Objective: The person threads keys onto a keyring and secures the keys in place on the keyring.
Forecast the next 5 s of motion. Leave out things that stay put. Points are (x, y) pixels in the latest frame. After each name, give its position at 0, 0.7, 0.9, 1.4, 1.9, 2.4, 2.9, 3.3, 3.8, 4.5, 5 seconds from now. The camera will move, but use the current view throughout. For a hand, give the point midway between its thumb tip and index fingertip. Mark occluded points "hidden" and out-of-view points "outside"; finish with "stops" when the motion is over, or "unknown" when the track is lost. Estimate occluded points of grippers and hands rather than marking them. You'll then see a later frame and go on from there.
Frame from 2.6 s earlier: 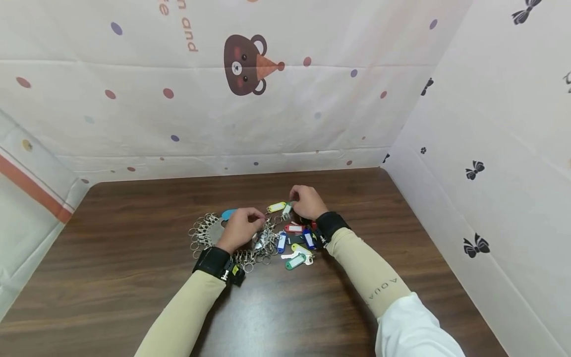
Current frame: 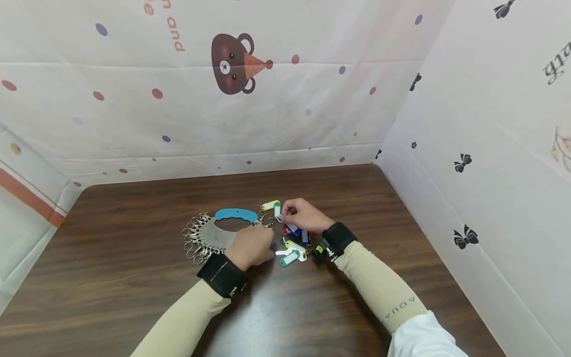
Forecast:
key with blue tag: (292, 228) (289, 233) (286, 236) (281, 240) stops
left hand: (268, 253) (268, 236) (268, 234) (266, 236) (267, 235) (265, 235) (265, 235) (266, 234) (265, 233) (259, 230) (265, 230)
right hand: (284, 221) (280, 227) (275, 231) (270, 234) stops

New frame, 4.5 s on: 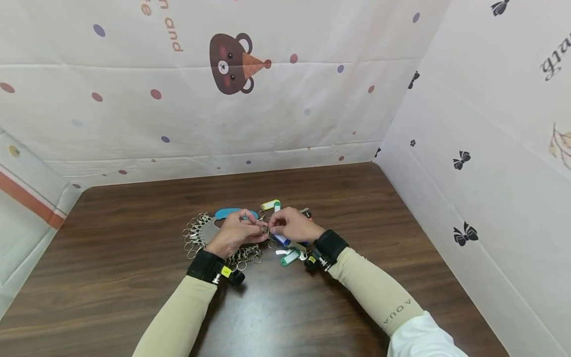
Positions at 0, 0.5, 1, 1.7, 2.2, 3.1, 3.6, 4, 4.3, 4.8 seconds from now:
left hand: (259, 229) (265, 229) (264, 226) (263, 225) (268, 231) stops

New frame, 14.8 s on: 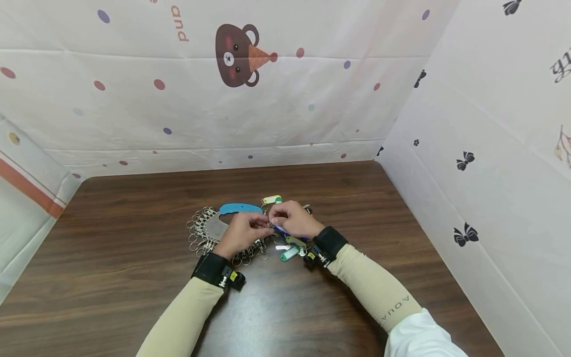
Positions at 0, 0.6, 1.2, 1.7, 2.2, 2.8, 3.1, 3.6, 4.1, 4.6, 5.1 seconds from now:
key with blue tag: (279, 229) (280, 230) (286, 224) (287, 217) (284, 216) (284, 216) (284, 216) (284, 216) hidden hidden hidden
key with red tag: hidden hidden (288, 227) (288, 227) (288, 227) (295, 224) (298, 221) (292, 213) (290, 225) (287, 237) (284, 242)
left hand: (274, 228) (273, 228) (272, 228) (269, 235) (269, 236) (260, 230) (261, 235) (266, 232) stops
right hand: (272, 224) (272, 223) (277, 218) (285, 214) (296, 219) (300, 213) (305, 215) (294, 211) (283, 232) (277, 232) (274, 236)

